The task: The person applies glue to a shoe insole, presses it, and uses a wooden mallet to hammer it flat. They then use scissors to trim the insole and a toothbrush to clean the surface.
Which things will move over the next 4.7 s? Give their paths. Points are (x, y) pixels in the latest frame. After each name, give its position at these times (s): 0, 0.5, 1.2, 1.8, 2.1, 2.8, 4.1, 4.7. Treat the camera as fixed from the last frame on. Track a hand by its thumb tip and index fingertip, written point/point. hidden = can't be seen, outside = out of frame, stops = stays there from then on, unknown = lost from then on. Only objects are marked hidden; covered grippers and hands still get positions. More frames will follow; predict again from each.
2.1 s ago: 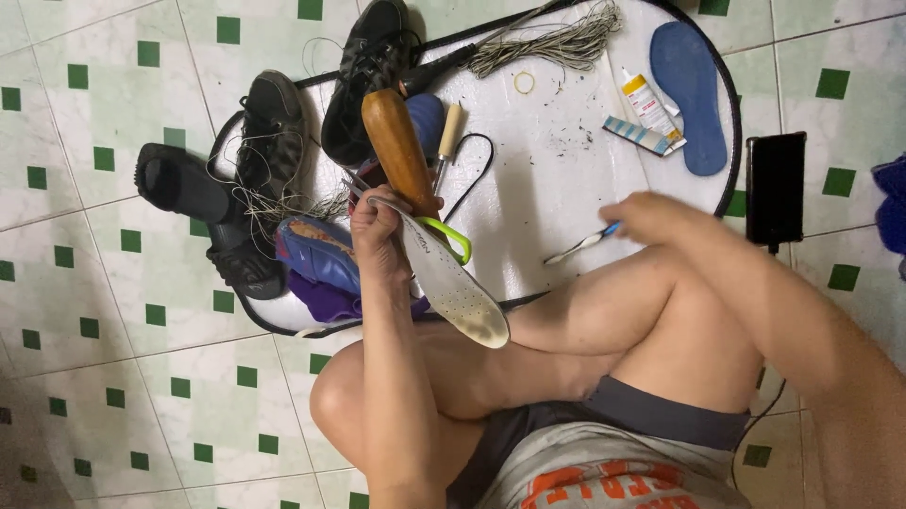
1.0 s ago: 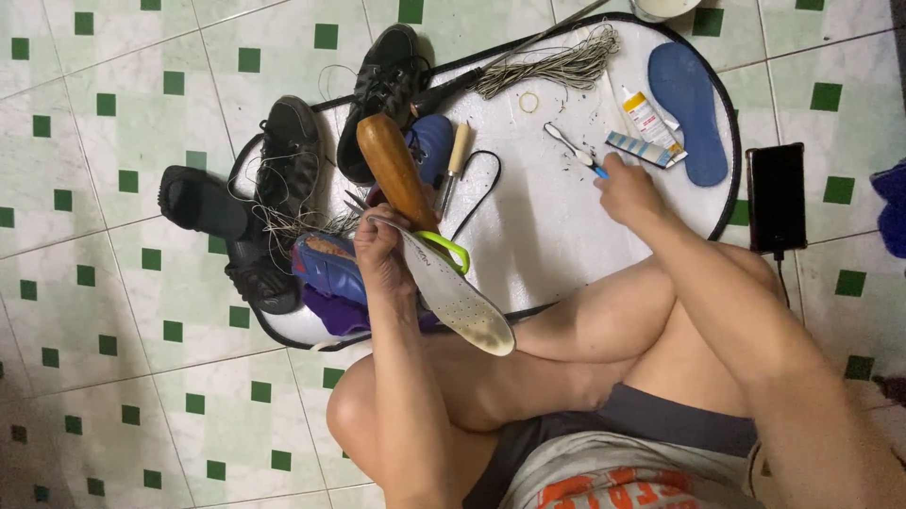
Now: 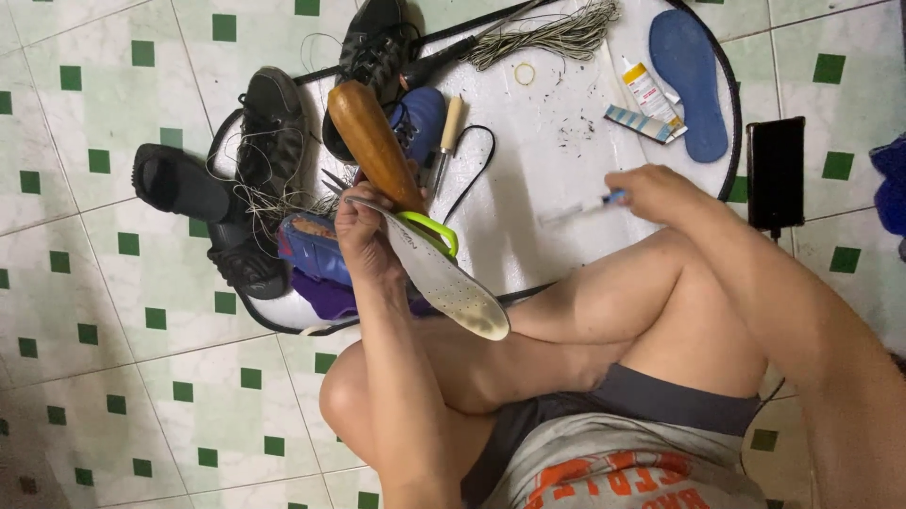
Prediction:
blue and white toothbrush: (592, 205) (598, 232) (567, 207) stops
worn grey insole: (443, 279) (440, 277) (480, 258) (501, 203) (494, 239) stops
green-handled scissors: (406, 216) (402, 217) (422, 185) (448, 189) (460, 191) stops
wooden mallet: (374, 144) (372, 145) (453, 161) (462, 175) (449, 173) stops
white and yellow glue bottle: (650, 96) (650, 96) (650, 96) (650, 96) (632, 73) (672, 110) (662, 136) (665, 136)
small white glue cap: hidden hidden hidden hidden hidden (725, 56) (700, 99) (710, 99)
left hand: (358, 196)/(374, 204) (355, 198)/(372, 206) (457, 191)/(452, 187) (532, 205)/(488, 156) (649, 78)/(612, 84) (693, 116)/(681, 83) (686, 138)/(674, 111) (688, 138)/(675, 112)
right hand: (628, 203)/(615, 200) (626, 222)/(616, 219) (659, 136)/(657, 132) (667, 95)/(673, 83) (656, 108)/(662, 94) (738, 57)/(733, 50) (708, 94)/(703, 92) (718, 93)/(713, 91)

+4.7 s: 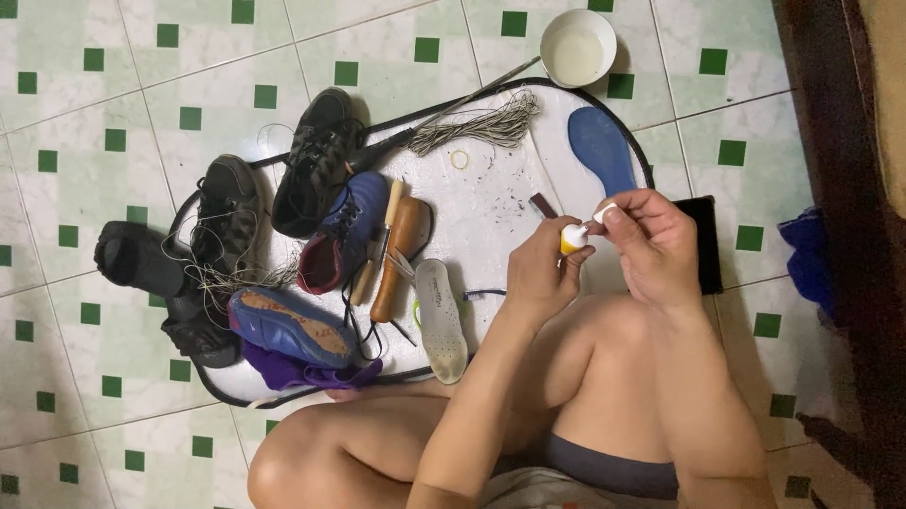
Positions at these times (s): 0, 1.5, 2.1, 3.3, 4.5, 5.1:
white and yellow glue bottle: (572, 242) (579, 294) (558, 312) (549, 321) (559, 332) (546, 282)
small white glue cap: (603, 213) (604, 247) (594, 252) (594, 249) (576, 268) (545, 235)
left hand: (589, 246)/(575, 223) (605, 298)/(589, 279) (583, 317)/(568, 300) (574, 328)/(555, 306) (578, 335)/(561, 324) (571, 270)/(547, 257)
right hand: (607, 210)/(605, 206) (620, 275)/(615, 270) (594, 294)/(591, 288) (585, 304)/(587, 294) (561, 322)/(559, 311) (576, 345)/(572, 291)

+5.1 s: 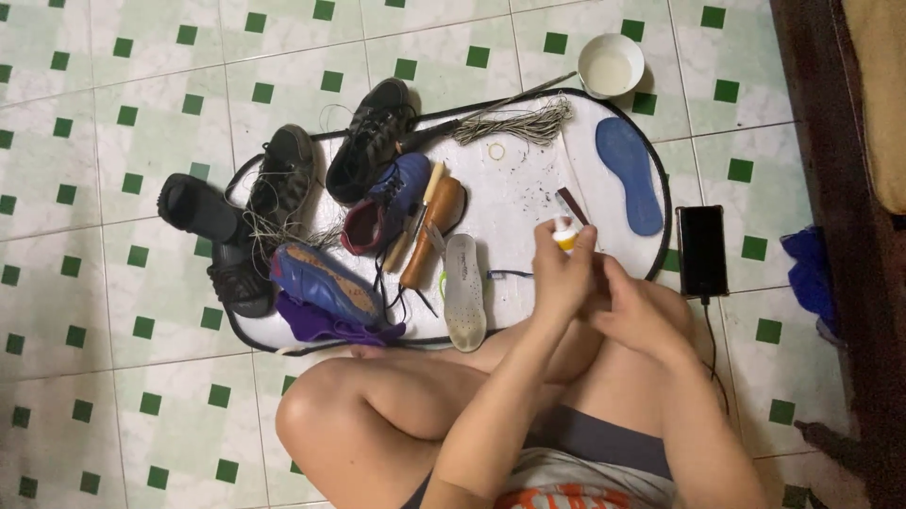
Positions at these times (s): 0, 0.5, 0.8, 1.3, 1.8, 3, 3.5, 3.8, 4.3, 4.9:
blue and white toothbrush: (521, 274) (521, 274) (521, 274) (521, 274) (521, 255) (563, 208) (551, 219) (538, 206) (530, 163) (533, 174)
worn grey insole: (463, 291) (463, 291) (463, 291) (461, 281) (462, 275) (452, 273) (448, 266) (424, 269) (405, 250) (394, 245)
green-handled scissors: (440, 246) (440, 246) (440, 246) (440, 246) (440, 246) (473, 272) (456, 271) (441, 270) (431, 239) (415, 237)
white and yellow glue bottle: (568, 242) (609, 177) (617, 184) stops
small white glue cap: (562, 223) (587, 176) (602, 147) stops
brown and blue-striped sanding block: (572, 206) (572, 206) (570, 197) (632, 177) (643, 195) stops
left hand: (592, 228)/(570, 221) (469, 274)/(451, 254) (454, 291)/(433, 276) (461, 293)/(429, 285) (485, 284)/(435, 273) (450, 275)/(438, 278) (448, 267)/(436, 270) (423, 271)/(411, 270) (408, 248)/(400, 249) (395, 244)/(389, 246)
right hand: (587, 314)/(587, 267) (607, 200)/(622, 186) (565, 218)/(584, 191) (633, 199)/(640, 196) (552, 273)/(546, 255) (594, 231)/(593, 222) (582, 245)/(582, 233) (569, 232)/(568, 223) (563, 203)/(569, 197) (565, 204)/(573, 199)

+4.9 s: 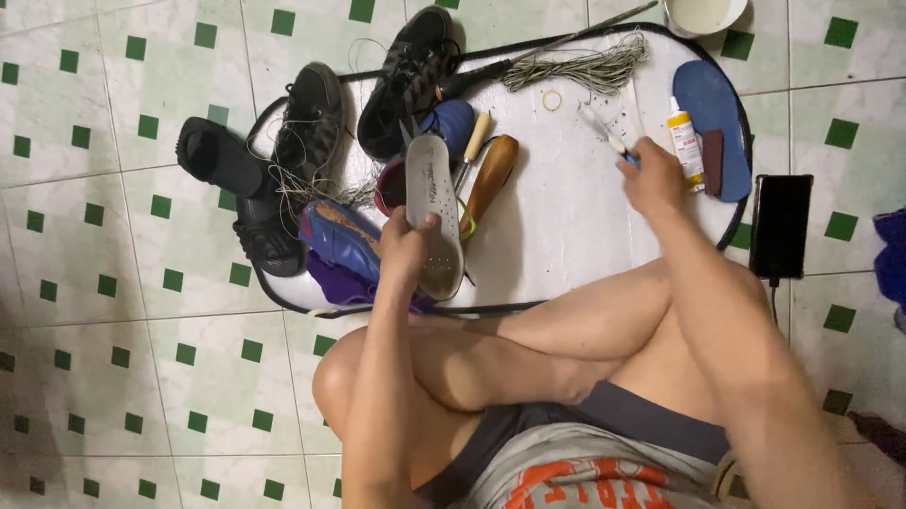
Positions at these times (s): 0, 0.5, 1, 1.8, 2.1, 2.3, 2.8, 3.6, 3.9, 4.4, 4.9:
blue and white toothbrush: (616, 144) (604, 219) (561, 225) (643, 176) (644, 151) (656, 111) stops
worn grey insole: (433, 215) (423, 226) (406, 225) (476, 239) (534, 236) (549, 230) (551, 214) (530, 212) stops
green-handled scissors: (464, 215) (455, 231) (438, 224) (500, 260) (556, 244) (577, 231) (597, 141) stops
wooden mallet: (486, 189) (486, 189) (486, 189) (486, 189) (486, 189) (486, 189) (486, 189) (589, 140) (577, 153) (553, 186) (415, 181)
left hand: (433, 212)/(425, 212) (423, 217)/(417, 215) (411, 216)/(395, 205) (478, 238)/(467, 227) (530, 238)/(516, 227) (544, 229)/(535, 225) (536, 224)/(538, 217) (542, 243)/(506, 223) (503, 214)/(485, 197) (421, 205)/(428, 196) (428, 179)/(402, 173)
right hand: (623, 168)/(633, 162) (634, 223)/(635, 213) (587, 222)/(587, 208) (641, 188)/(654, 187) (630, 181)/(650, 166) (627, 185)/(638, 180) (616, 204)/(612, 199) (579, 164)/(595, 147) (570, 190)/(599, 165) (537, 210)/(560, 203) (540, 221)/(577, 195)

